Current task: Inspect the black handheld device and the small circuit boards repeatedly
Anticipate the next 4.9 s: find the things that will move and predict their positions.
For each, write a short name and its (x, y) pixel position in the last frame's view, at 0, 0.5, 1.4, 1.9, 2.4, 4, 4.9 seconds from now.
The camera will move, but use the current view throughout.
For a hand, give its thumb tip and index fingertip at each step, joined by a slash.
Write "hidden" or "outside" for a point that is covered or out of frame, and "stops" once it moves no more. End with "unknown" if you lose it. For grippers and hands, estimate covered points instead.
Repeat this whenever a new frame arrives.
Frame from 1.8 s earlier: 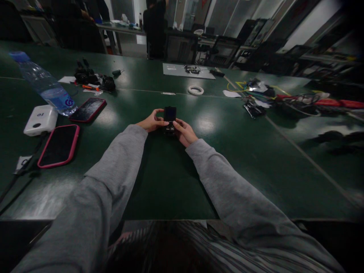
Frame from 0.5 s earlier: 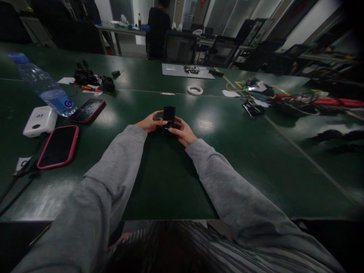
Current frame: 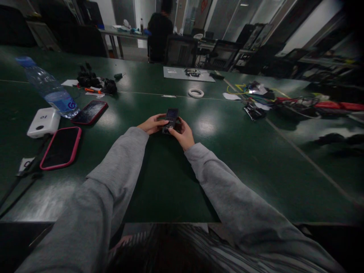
left hand: (168, 122)/(168, 115) (165, 112)/(168, 118) (167, 111)/(172, 112) (158, 109)/(175, 116) (154, 108)/(168, 117) stops
right hand: (169, 129)/(176, 116) (168, 134)/(168, 118) (177, 121)/(180, 119) (167, 131)/(175, 122) (163, 136)/(168, 122) stops

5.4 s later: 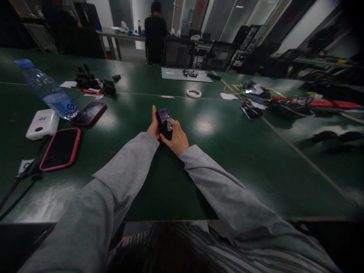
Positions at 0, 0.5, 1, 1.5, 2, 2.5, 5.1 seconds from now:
black device casing: (164, 124) (165, 124) (184, 109) (178, 121) (178, 121) (178, 120) (179, 132)
small green circuit board with screen: (166, 121) (165, 121) (161, 122) (163, 125) (160, 125) (157, 125) (149, 117)
left hand: (153, 106)/(168, 114) (151, 106)/(168, 116) (148, 108)/(167, 109) (154, 106)/(173, 110) (150, 102)/(166, 116) (147, 98)/(162, 105) (136, 107)/(153, 106)
right hand: (162, 135)/(167, 121) (162, 135)/(168, 121) (180, 122)/(188, 110) (179, 129)/(181, 118) (179, 129)/(182, 118) (179, 128)/(182, 117) (195, 113)/(188, 116)

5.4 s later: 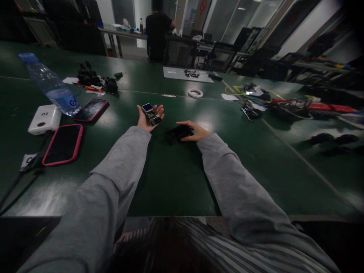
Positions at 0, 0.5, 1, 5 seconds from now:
black device casing: (179, 133) (205, 133) (263, 133) (263, 133)
left hand: (139, 105)/(155, 104) (139, 105)/(157, 104) (141, 104)/(158, 105) (156, 103)/(168, 107)

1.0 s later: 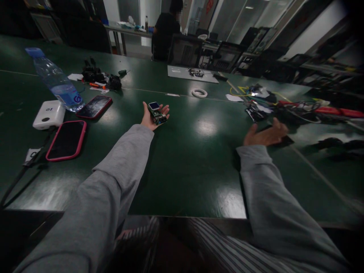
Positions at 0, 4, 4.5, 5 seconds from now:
black device casing: (280, 140) (280, 140) (280, 140) (270, 134)
small green circuit board with screen: (157, 113) hidden hidden (277, 134)
left hand: (144, 102)/(162, 104) (160, 101)/(172, 106) stops

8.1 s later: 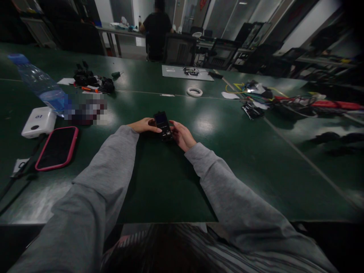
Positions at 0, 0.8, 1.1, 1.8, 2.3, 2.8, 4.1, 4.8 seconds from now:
black device casing: (163, 127) (162, 125) (161, 125) (162, 124) (162, 124) (169, 120) (166, 123) (177, 116)
left hand: (160, 132)/(162, 126) (158, 123)/(161, 114) (157, 123)/(160, 115) (156, 127)/(160, 115) (156, 128)/(160, 114) (159, 109)/(173, 117) (158, 108)/(173, 117) (151, 109)/(167, 112)
right hand: (174, 122)/(170, 122) (165, 131)/(173, 120) (166, 132)/(172, 121) (167, 129)/(171, 123) (167, 130)/(172, 124) (173, 130)/(175, 122) (162, 133)/(169, 121) (176, 126)/(188, 112)

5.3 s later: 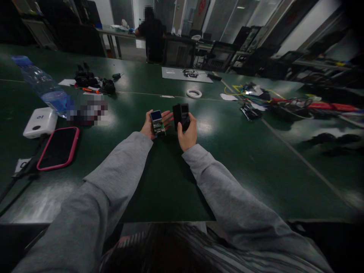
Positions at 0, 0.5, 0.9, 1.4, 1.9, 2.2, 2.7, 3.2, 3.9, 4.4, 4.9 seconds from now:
black device casing: (181, 117) (177, 121) (177, 121) (174, 123) (172, 124) (171, 123) (170, 126) (178, 123) (185, 122) (226, 130) (284, 141)
right hand: (180, 124)/(188, 113) (174, 128)/(183, 114) (176, 126)/(182, 114) (177, 125)/(179, 116) (175, 126)/(178, 118) (169, 128)/(175, 120) (166, 132)/(172, 121) (182, 125)/(181, 121) (187, 128)/(193, 118) unknown

